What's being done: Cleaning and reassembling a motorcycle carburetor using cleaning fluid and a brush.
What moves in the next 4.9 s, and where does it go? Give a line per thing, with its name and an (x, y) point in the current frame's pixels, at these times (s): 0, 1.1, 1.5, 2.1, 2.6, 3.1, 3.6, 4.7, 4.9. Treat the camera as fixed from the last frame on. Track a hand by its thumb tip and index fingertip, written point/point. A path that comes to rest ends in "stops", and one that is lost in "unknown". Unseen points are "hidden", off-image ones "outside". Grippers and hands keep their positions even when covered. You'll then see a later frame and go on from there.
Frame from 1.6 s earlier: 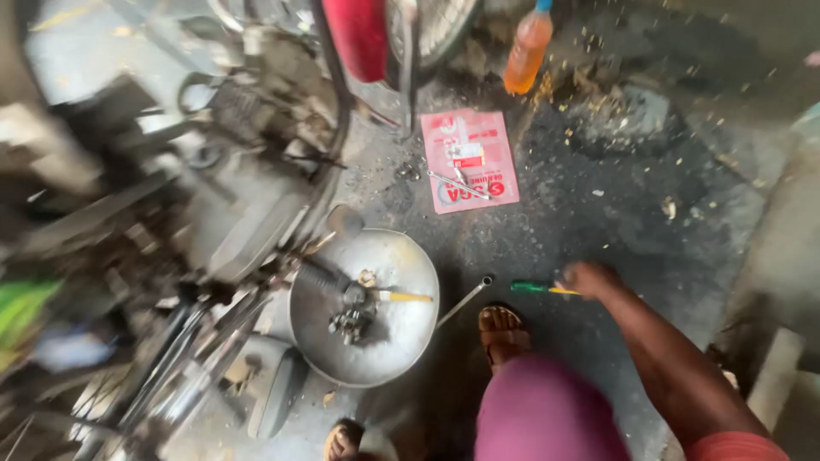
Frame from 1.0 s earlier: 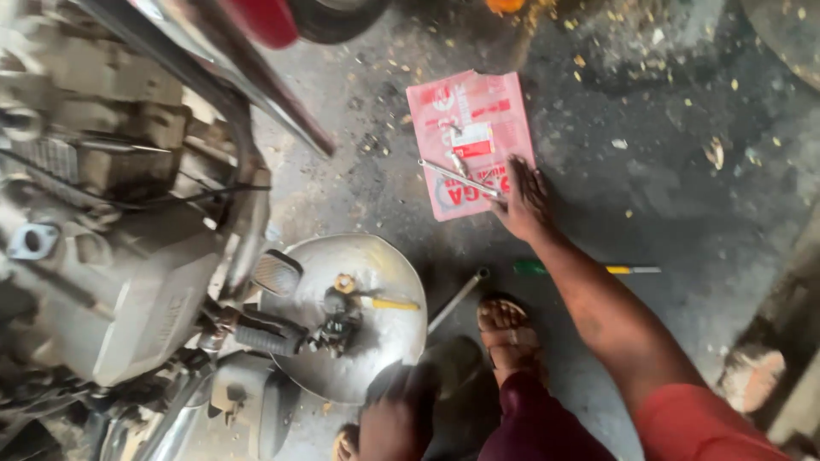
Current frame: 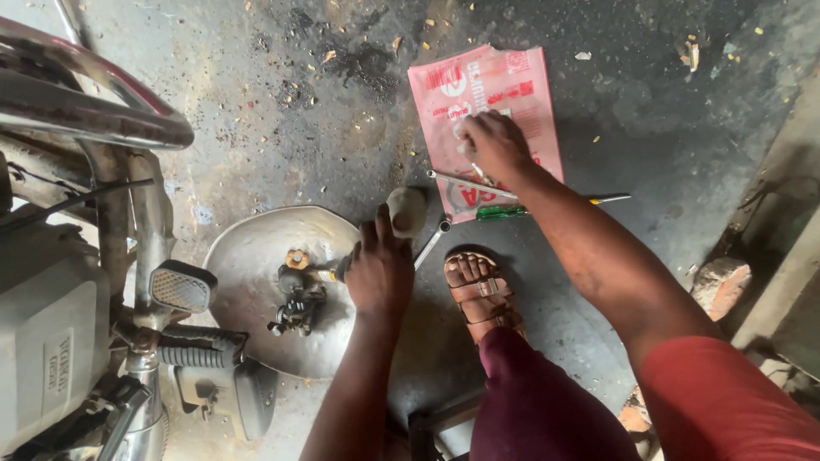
small grey-green squeeze bottle: (405, 211) (413, 182) stops
black rag: (345, 268) (441, 231) (455, 254) (543, 214) (591, 145) (530, 53) hidden (538, 63) (494, 173)
small silver ring spanner: (475, 186) (519, 211) (534, 220) stops
yellow screwdriver with green handle: (545, 206) (545, 206) (553, 193) (566, 170) stops
spark plug with small bolts: (478, 168) (562, 142) (613, 126) (613, 103) stops
left hand: (406, 242)/(384, 212) (497, 206)/(492, 193) (514, 235)/(510, 232) (510, 191)/(508, 184) (509, 237)/(482, 196) (511, 242)/(492, 206) (519, 240)/(493, 201) (495, 232)/(479, 194) (500, 234)/(478, 197)
right hand: (471, 143)/(468, 131) (553, 162)/(549, 147) (580, 196)/(575, 177) (551, 212)/(544, 189) (592, 155)/(582, 132) (524, 116)/(515, 101) (500, 37)/(506, 30) (538, 116)/(543, 98) (525, 170)/(512, 150)

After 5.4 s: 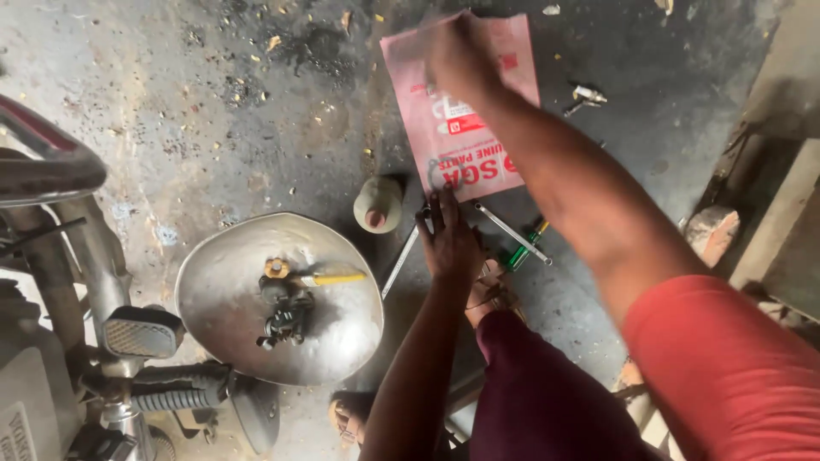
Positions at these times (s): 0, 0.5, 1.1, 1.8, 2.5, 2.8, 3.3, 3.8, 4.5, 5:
clear bottle of orange liquid: hidden hidden hidden hidden hidden hidden hidden outside (335, 49) (336, 40)
black rag: (464, 194) (466, 218) (485, 225) (487, 237) (479, 225) (538, 223) (549, 205) (571, 241) stops
spark plug with small bolts: (588, 96) (588, 88) (579, 95) (464, 67) (416, 27) stops
left hand: (476, 231)/(448, 190) (467, 215)/(461, 202) (480, 239)/(471, 220) (488, 250)/(479, 232) (472, 222)/(485, 210) (427, 238)/(412, 224) (445, 248)/(433, 240) (437, 306)/(435, 298) (351, 73)/outside (341, 46)/outside
right hand: (434, 78)/(434, 61) (585, 104)/(576, 67) (584, 99)/(585, 82) (470, 85)/(471, 63) (494, 218)/(476, 196) (531, 214)/(545, 187) (538, 205)/(550, 178) unknown

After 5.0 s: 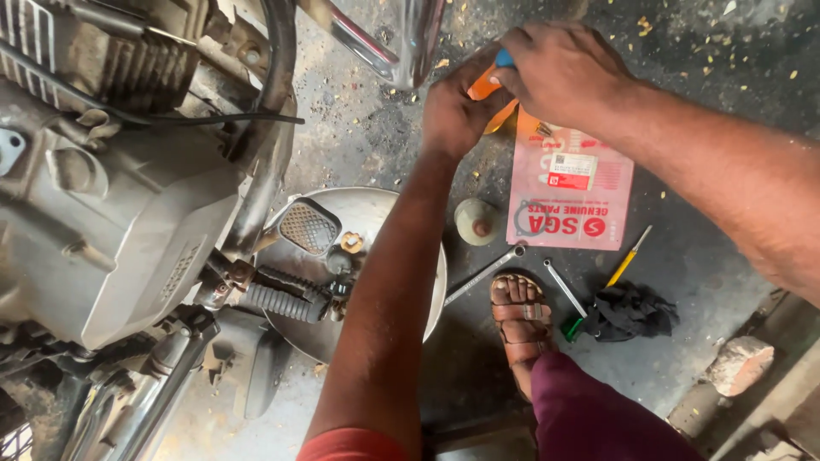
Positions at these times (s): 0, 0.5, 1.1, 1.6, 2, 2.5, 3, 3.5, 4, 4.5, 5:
small grey-green squeeze bottle: (477, 220) (477, 220) (477, 220) (518, 240) (508, 272) (437, 350) (452, 305) (417, 331) outside outside outside
reddish nozzle cap: (482, 227) (482, 227) (482, 227) (496, 247) (507, 263) (490, 245) (470, 224) stops
clear bottle of orange liquid: (491, 87) (494, 92) (501, 75) (491, 87) (491, 87) (491, 87) (491, 87) (532, 90) outside outside outside
blue bottle cap: (506, 58) (509, 133) (512, 195) (499, 216) stops
left hand: (511, 93)/(495, 46) (522, 99)/(494, 52) (506, 105)/(472, 59) (521, 260)/(481, 205) (509, 311)/(489, 245) (430, 311)/(482, 324) (466, 355)/(449, 276) (438, 405)/(407, 306) outside outside outside
right hand: (501, 77)/(515, 48) (535, 99)/(490, 74) (528, 205)/(517, 180) (510, 232)/(523, 205) (515, 262)/(518, 264) (525, 240)/(517, 246) (484, 137)/(547, 74) (507, 116)/(533, 61) unknown

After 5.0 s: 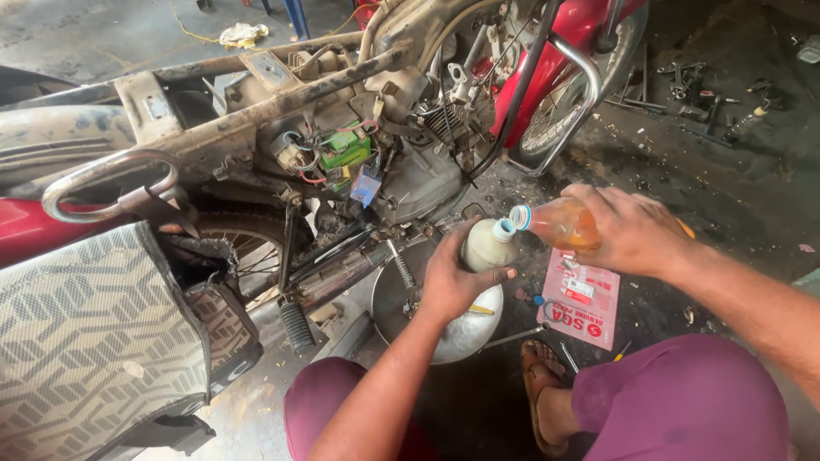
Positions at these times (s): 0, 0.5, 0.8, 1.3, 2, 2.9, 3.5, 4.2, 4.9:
small grey-green squeeze bottle: (489, 246) (486, 247) (485, 246) (482, 247) (479, 246) (473, 247) stops
left hand: (513, 278)/(477, 218) (509, 278)/(472, 218) (506, 278)/(471, 219) (501, 276)/(466, 218) (499, 275)/(461, 219) (494, 276)/(457, 222) stops
right hand: (570, 257)/(570, 190) (574, 255)/(570, 188) (576, 253)/(572, 188) (584, 252)/(572, 184) stops

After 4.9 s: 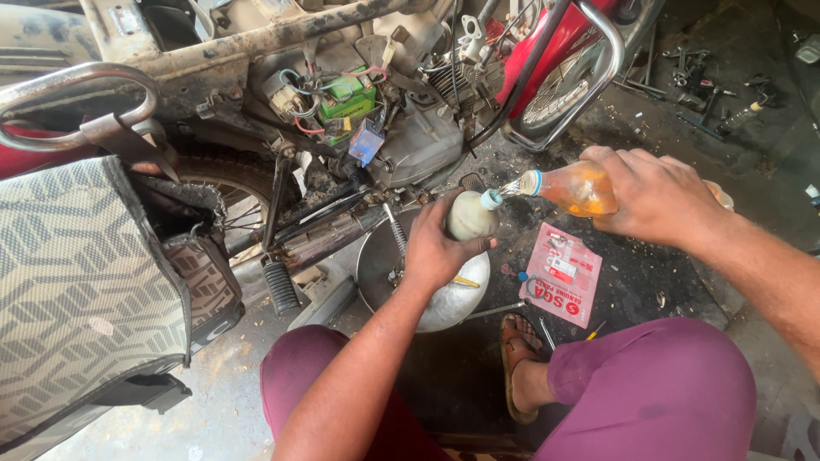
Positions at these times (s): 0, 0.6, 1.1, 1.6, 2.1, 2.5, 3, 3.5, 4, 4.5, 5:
small grey-green squeeze bottle: (473, 216) (472, 217) (473, 220) (477, 224) (512, 258) (504, 250) (503, 248) stops
clear bottle of orange liquid: (596, 190) (596, 189) (595, 191) (578, 203) (604, 236) (647, 274) (598, 264) (554, 250) (560, 258) (576, 270) (596, 275)
blue bottle cap: (521, 277) (521, 277) (521, 277) (521, 277) (521, 277) (521, 277) (521, 277) (521, 277) (598, 267) (626, 250) (636, 272)
left hand: (493, 246)/(460, 190) (492, 248)/(460, 192) (492, 248)/(459, 192) (497, 252)/(463, 197) (536, 283)/(511, 232) (518, 259)/(502, 235) (523, 262)/(497, 230) (563, 270)/(549, 238) (565, 276)/(550, 245) (575, 295)/(580, 257) (596, 296)/(600, 259)
right hand: (598, 227)/(591, 151) (598, 226)/(592, 151) (598, 228)/(589, 152) (571, 237)/(568, 168) (596, 256)/(609, 208) (629, 282)/(655, 266) (585, 277)/(606, 254) (568, 267)/(561, 265) (592, 285)/(596, 266) (629, 270)/(622, 251) (636, 272)/(641, 294)

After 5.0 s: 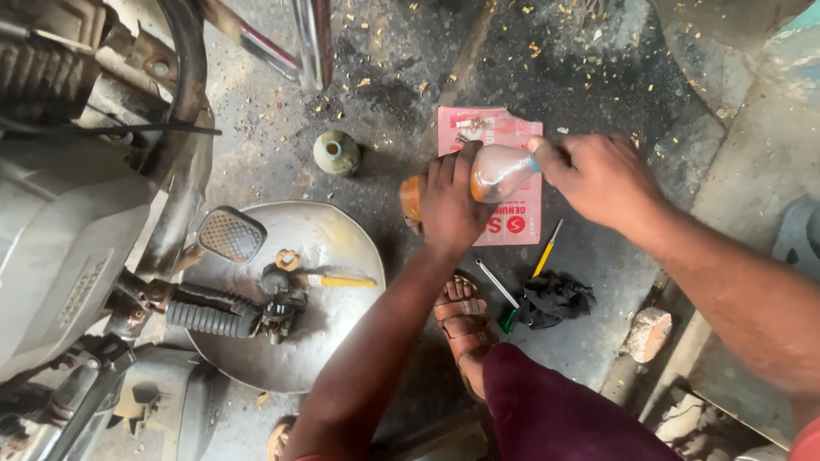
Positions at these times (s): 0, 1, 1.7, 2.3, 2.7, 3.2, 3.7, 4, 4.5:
small grey-green squeeze bottle: (337, 154) (337, 154) (337, 154) (389, 160) (410, 170) (405, 166) (408, 170) (414, 167) (416, 175)
reddish nozzle cap: hidden hidden (380, 126) hidden hidden hidden hidden hidden (421, 175)
clear bottle of orange liquid: (477, 181) (546, 55) (509, 42) stops
blue bottle cap: (536, 161) hidden hidden outside outside outside outside outside hidden
small silver ring spanner: (498, 284) (498, 284) (498, 284) (498, 284) (498, 284) (498, 284) (498, 284) (498, 284) (509, 249)
long silver ring spanner: (408, 273) (408, 273) (408, 273) (408, 273) (408, 273) (408, 273) (408, 273) (408, 273) (448, 236)
left hand: (492, 196)/(476, 140) (439, 203)/(436, 203) (355, 162)/(303, 131) (407, 178)/(376, 139) (419, 189)/(392, 153) (418, 187)/(393, 154) (423, 185)/(398, 156) (419, 182)/(403, 159) (441, 263)/(432, 245)
right hand: (538, 149)/(555, 168) (579, 97)/(575, 64) (392, 143)/(374, 122) (398, 165)/(378, 143) (412, 190)/(401, 159) (408, 173)/(427, 162) (420, 180)/(419, 162) (418, 182)/(428, 161) (519, 263)/(523, 248)

